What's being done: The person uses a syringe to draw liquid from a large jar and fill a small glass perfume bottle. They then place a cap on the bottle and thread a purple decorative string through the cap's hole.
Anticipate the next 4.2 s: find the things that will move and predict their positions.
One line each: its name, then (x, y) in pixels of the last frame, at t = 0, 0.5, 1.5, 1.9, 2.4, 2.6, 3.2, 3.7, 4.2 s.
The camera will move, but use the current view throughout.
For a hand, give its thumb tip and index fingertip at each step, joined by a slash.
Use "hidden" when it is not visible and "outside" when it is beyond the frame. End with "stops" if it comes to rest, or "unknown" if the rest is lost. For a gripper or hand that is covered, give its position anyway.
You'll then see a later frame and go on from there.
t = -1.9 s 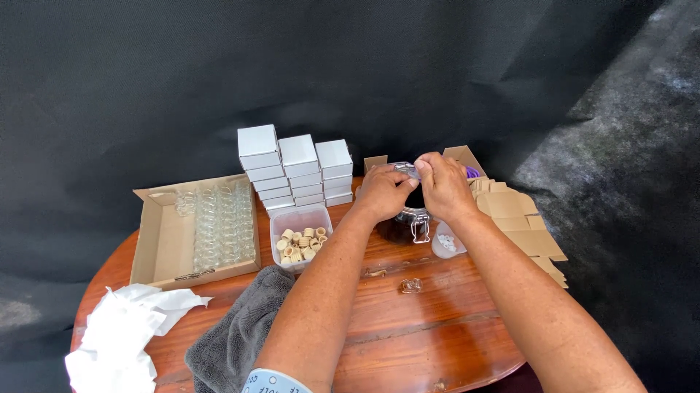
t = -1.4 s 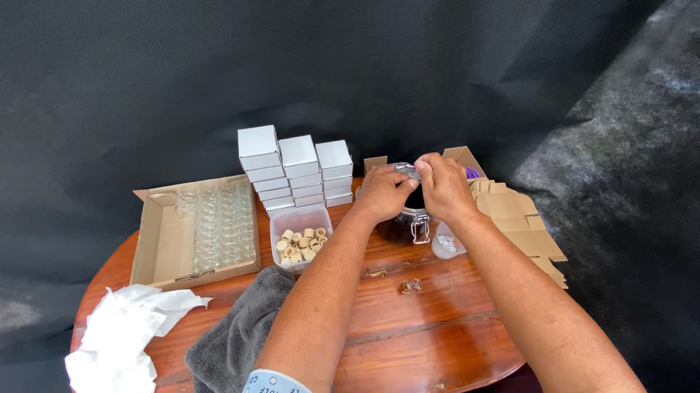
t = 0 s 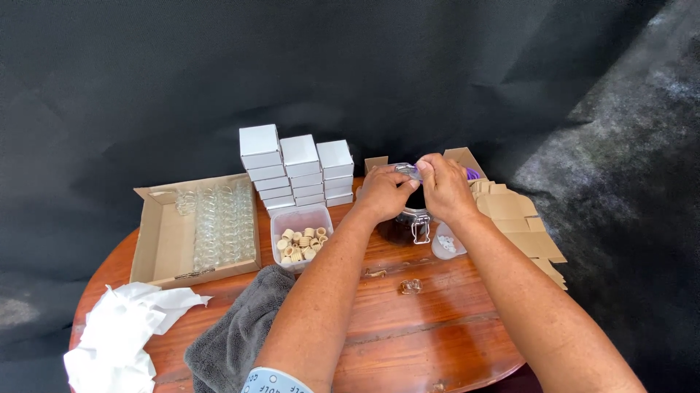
clear plastic syringe: (417, 175) (417, 175) (429, 192) (431, 186) (453, 204) (455, 221) (454, 236) stops
small glass perfume bottle: (410, 287) (410, 287) (410, 287) (410, 287) (416, 280) (431, 275) (437, 282) stops
left hand: (415, 182)/(413, 180) (416, 183)/(414, 181) (421, 271)/(408, 262) (408, 306)/(406, 275) (420, 292)/(420, 277) (434, 282)/(430, 269) (438, 284)/(438, 273) stops
right hand: (421, 165)/(420, 166) (422, 167)/(420, 168) (437, 170)/(432, 170) (444, 161)/(441, 161) (468, 173)/(463, 173) (471, 192)/(467, 188) (472, 206)/(466, 197) (465, 213)/(461, 200) (445, 236)/(452, 198)

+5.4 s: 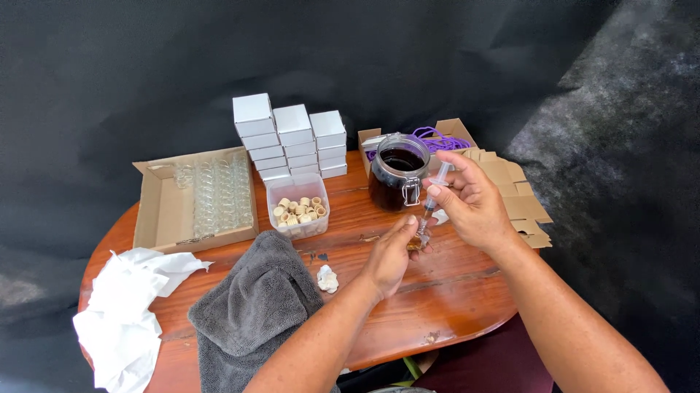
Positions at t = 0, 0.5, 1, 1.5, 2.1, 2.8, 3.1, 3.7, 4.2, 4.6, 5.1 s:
clear plastic syringe: (435, 191) (436, 188) (434, 188) (434, 187) (429, 187) (424, 184) stops
left hand: (413, 221)/(431, 220) (410, 217)/(430, 218) (411, 215)/(429, 215) (411, 213)/(428, 214) (409, 213)/(426, 215) (406, 208)/(424, 211) stops
right hand: (433, 190)/(441, 151) (433, 188)/(443, 151) (431, 187)/(443, 149) (431, 186)/(443, 149) (427, 184)/(434, 148) (424, 179)/(432, 142) (422, 179)/(429, 142) (422, 178)/(427, 142) stops

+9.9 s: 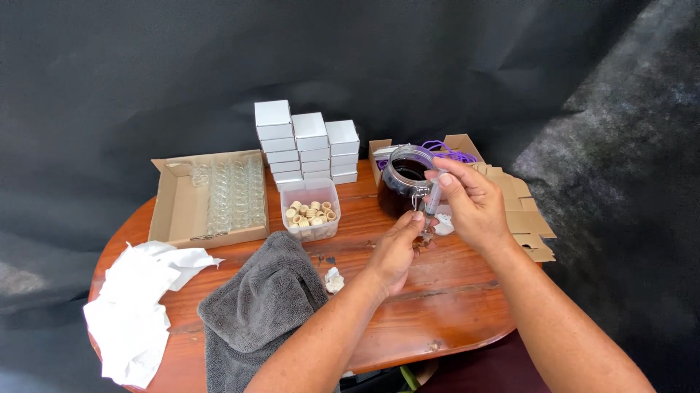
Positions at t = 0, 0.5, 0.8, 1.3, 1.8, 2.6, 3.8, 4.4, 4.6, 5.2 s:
clear plastic syringe: (433, 198) (436, 197) (436, 197) (436, 197) (435, 198) (434, 199) (426, 213) (442, 211) (445, 210) (446, 215)
small glass perfume bottle: (422, 239) (424, 238) (425, 239) (425, 238) (425, 238) (422, 238) (408, 241) (396, 249) (398, 253) (396, 255)
left hand: (421, 214)/(434, 219) (422, 214)/(436, 218) (423, 212)/(437, 218) (423, 211)/(436, 218) (422, 213)/(436, 219) (420, 212)/(432, 219) (430, 250)/(426, 233) (405, 257)/(405, 244) (403, 261)/(404, 249) (397, 269)/(397, 244)
right hand: (442, 177)/(434, 159) (444, 170)/(437, 156) (444, 171)/(438, 156) (443, 171)/(435, 157) (445, 172)/(435, 159) (434, 184)/(435, 159) (427, 204)/(428, 177) (450, 200)/(454, 181) (454, 198)/(457, 182) (457, 205)/(463, 186)

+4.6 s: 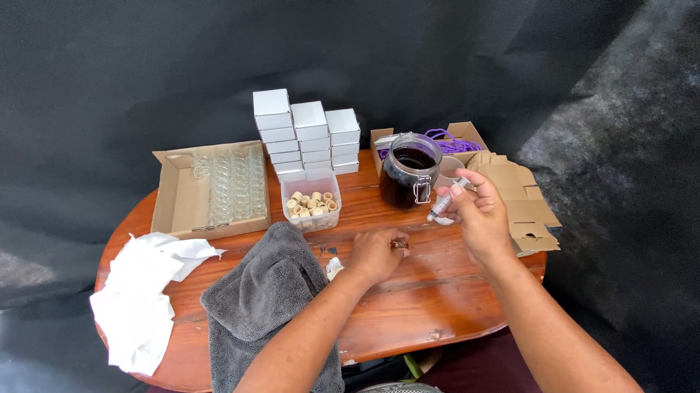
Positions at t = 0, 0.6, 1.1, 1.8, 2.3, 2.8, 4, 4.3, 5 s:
clear plastic syringe: (446, 200) (448, 205) (449, 217) (440, 216) (441, 217) (431, 236) (461, 157) (456, 157) hidden
left hand: (405, 252)/(405, 240) (398, 260)/(399, 235) (298, 273)/(277, 245) (284, 274)/(269, 272) (270, 288)/(278, 264) (311, 281)/(305, 269) (389, 266)/(395, 229) (394, 263)/(397, 230) (395, 254)/(399, 235)
right hand: (455, 188)/(459, 171) (459, 195)/(465, 175) (457, 206)/(460, 187) (448, 210)/(451, 192) (452, 211)/(457, 201) (441, 230)/(449, 222) (456, 162)/(464, 150) (450, 163)/(456, 151) (450, 211)/(444, 200)

